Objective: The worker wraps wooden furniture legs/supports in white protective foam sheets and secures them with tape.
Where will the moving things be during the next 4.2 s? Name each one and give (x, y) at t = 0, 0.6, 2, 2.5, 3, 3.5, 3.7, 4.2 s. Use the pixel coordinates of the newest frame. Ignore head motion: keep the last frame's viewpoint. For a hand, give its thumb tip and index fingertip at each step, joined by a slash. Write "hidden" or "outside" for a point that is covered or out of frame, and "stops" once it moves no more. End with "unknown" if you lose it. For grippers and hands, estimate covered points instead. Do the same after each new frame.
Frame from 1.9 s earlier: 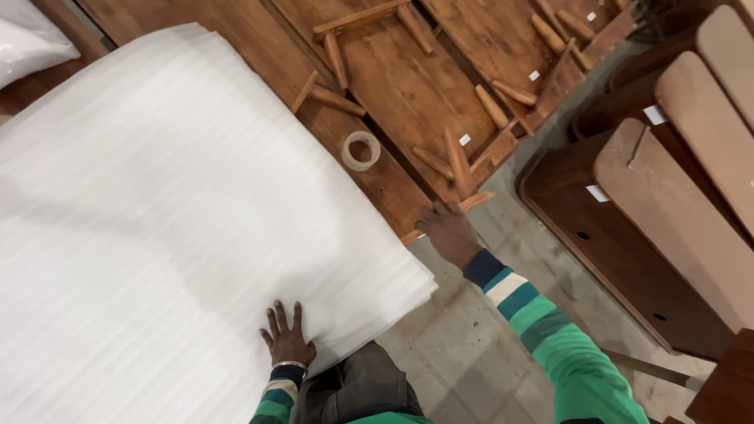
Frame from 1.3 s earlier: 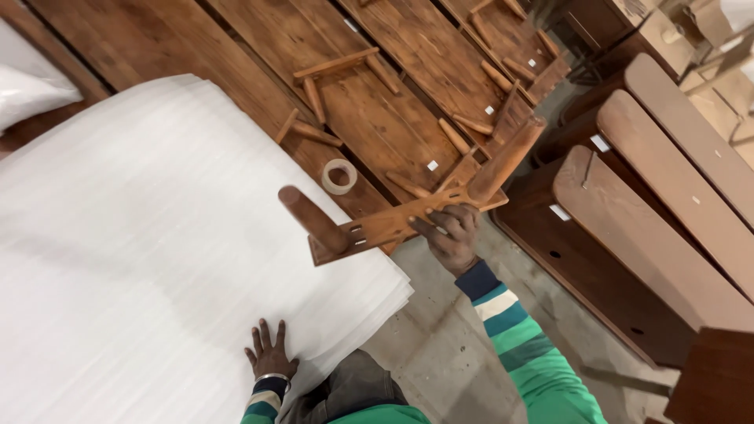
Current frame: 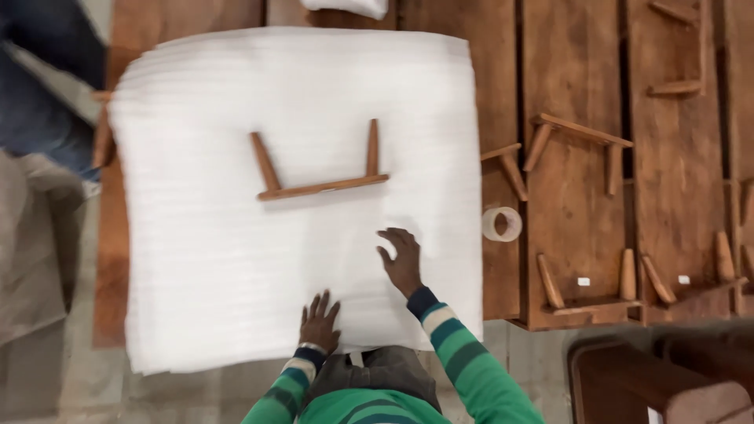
wooden two-legged support with white sticker: (323, 186) (323, 186) (323, 186) (319, 183) (325, 132) stops
wooden two-legged support: (501, 155) (477, 168) (364, 235) (338, 261) (338, 261) (339, 252) (327, 231) (326, 230)
white foam sheet: (300, 203) (300, 203) (300, 203) (300, 203) (300, 203) (300, 203) (322, 177) (312, 185)
left hand: (338, 334)/(338, 303) (337, 343)/(332, 310) (336, 336)/(330, 289) (338, 335)/(330, 294) (335, 343)/(329, 299) (327, 331)/(329, 307) (332, 315)/(330, 307) (329, 307)/(327, 305)
right hand: (378, 248)/(379, 233) (460, 167)/(459, 173) (377, 238)/(364, 226) (329, 190)/(325, 172) (345, 138)/(339, 125) (348, 255)/(337, 246) (338, 234)/(327, 225) (335, 231)/(329, 224)

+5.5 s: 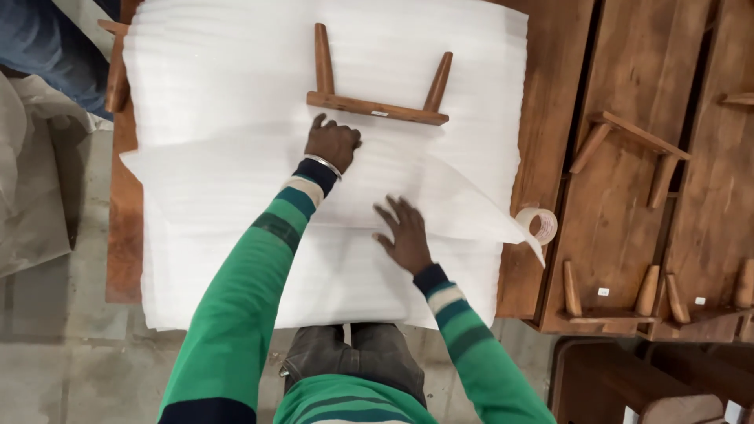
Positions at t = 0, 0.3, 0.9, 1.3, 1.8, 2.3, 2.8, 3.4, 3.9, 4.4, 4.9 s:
wooden two-legged support with white sticker: (378, 110) (378, 110) (370, 81) (355, 140) (349, 151) (366, 151) (366, 151) (366, 151) hidden hidden hidden
white foam sheet: (330, 147) (342, 143) (351, 127) (351, 127) (351, 127) (351, 127) (358, 115) (361, 116) (349, 208) stops
left hand: (357, 141)/(352, 145) (342, 174)/(336, 151) (314, 215)/(296, 188) (281, 207)/(284, 192) (281, 194)/(282, 188) (292, 211)/(278, 199) (291, 210)/(276, 201) (357, 115)/(359, 55) (356, 278)/(358, 275) (353, 273)/(356, 271) (372, 260)/(352, 248)
right hand: (374, 236)/(377, 207) (380, 212)/(385, 189) (398, 116)/(403, 71) (389, 160)/(370, 145) (379, 164)/(364, 150) (482, 119)/(515, 108) (514, 97)/(540, 92) (520, 205)/(524, 188) (622, 156)/(626, 148) (376, 245)/(377, 231) (373, 241)/(368, 231)

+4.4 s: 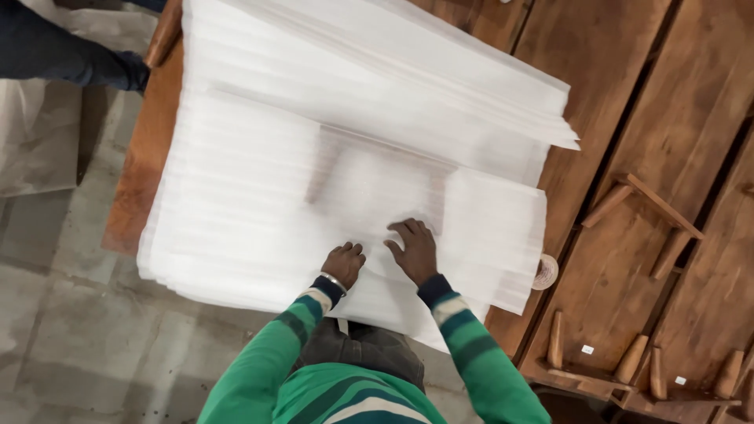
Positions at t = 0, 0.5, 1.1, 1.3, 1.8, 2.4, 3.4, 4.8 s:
white foam sheet: (371, 194) (369, 199) (363, 199) (365, 205) (363, 205) (361, 218) (355, 206) (370, 204)
roll of clear tape: (543, 272) (543, 272) (543, 272) (543, 272) (543, 272) (568, 279) (513, 258) (513, 258)
left hand: (355, 264)/(358, 263) (376, 256)/(359, 239) (361, 222)/(355, 227) (356, 227)/(354, 226) (286, 214)/(297, 210) (289, 223)/(295, 226) (290, 214)/(283, 227) (277, 196)/(240, 201)
right hand: (387, 242)/(391, 229) (383, 238)/(381, 227) (393, 253)/(402, 255) (397, 243)/(385, 243) (406, 266)/(405, 267) (551, 277)/(561, 274) (305, 167)/(302, 159) (302, 208)/(281, 191)

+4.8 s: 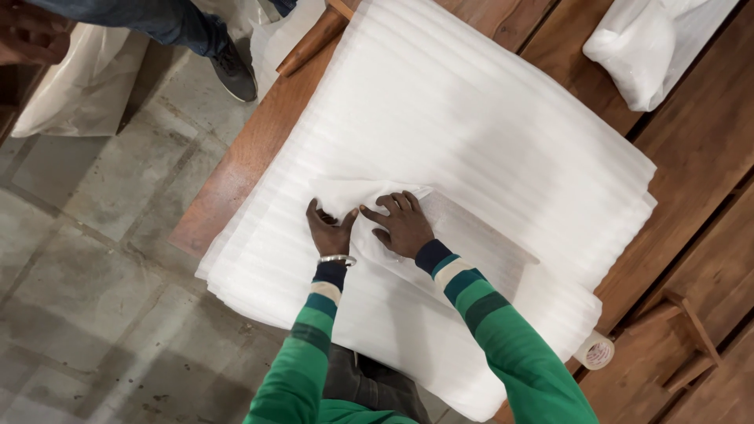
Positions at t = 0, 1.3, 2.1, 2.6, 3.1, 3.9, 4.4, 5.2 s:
white foam sheet: (454, 253) (467, 237) (447, 220) (449, 217) (460, 224) (475, 236) (452, 229) (448, 232)
roll of clear tape: (595, 351) (617, 324) (402, 221) (404, 220) (431, 223) (452, 245) stops
left hand: (353, 211)/(312, 203) (449, 245)/(435, 210) (414, 267)/(424, 260) (378, 195)/(373, 205) (381, 188)/(367, 165) (475, 243)/(479, 218) (487, 316)/(498, 310) (481, 300)/(491, 286)
right hand: (375, 231)/(361, 208) (586, 328)/(597, 328) (412, 243)/(407, 222) (403, 233)/(407, 218) (414, 228)/(424, 220) (464, 298)/(475, 276) (489, 292)/(488, 282) (504, 290)/(508, 269)

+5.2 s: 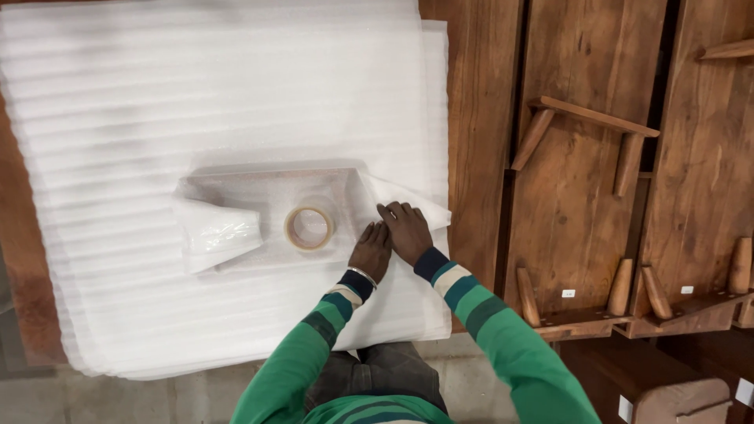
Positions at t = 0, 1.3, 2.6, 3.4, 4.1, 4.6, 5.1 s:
white foam sheet: (300, 218) (280, 221) (276, 222) (280, 221) stops
roll of clear tape: (310, 227) (310, 227) (363, 236) (367, 226) (382, 211) (398, 242) (446, 252)
left hand: (387, 248)/(388, 228) (357, 257)/(338, 246) (306, 239)/(318, 253) (343, 255)/(315, 221) (371, 243)/(363, 216) (374, 227)/(378, 225) (377, 248)/(376, 223)
right hand: (391, 229)/(380, 207) (311, 251)/(321, 226) (354, 250)/(356, 247) (362, 240)/(365, 236) (373, 238)/(375, 206) (381, 227)/(382, 225) (427, 248)/(426, 246)

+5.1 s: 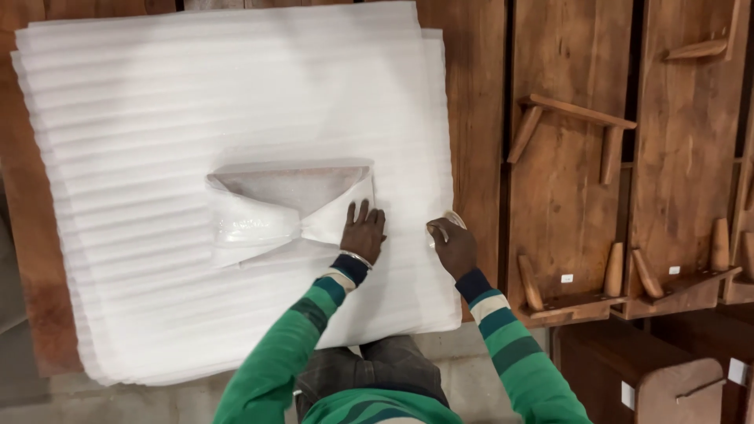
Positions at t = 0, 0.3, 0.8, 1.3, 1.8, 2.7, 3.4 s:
white foam sheet: (293, 212) (285, 212) (292, 219) (311, 224) (406, 129) (441, 2) (441, 2)
roll of clear tape: (448, 228) (433, 211) (433, 223) stops
left hand: (382, 231)/(380, 209) (383, 239)/(371, 239) (226, 219)/(201, 223) (233, 217)/(214, 222) (336, 254)/(300, 204) (336, 264)/(296, 215) (345, 261)/(308, 211)
right hand: (430, 226)/(429, 225) (410, 222)/(409, 208) (358, 232)/(371, 209) (371, 230)/(378, 212) (450, 185)/(441, 174) (450, 105)/(453, 104) (567, 303)/(604, 311)

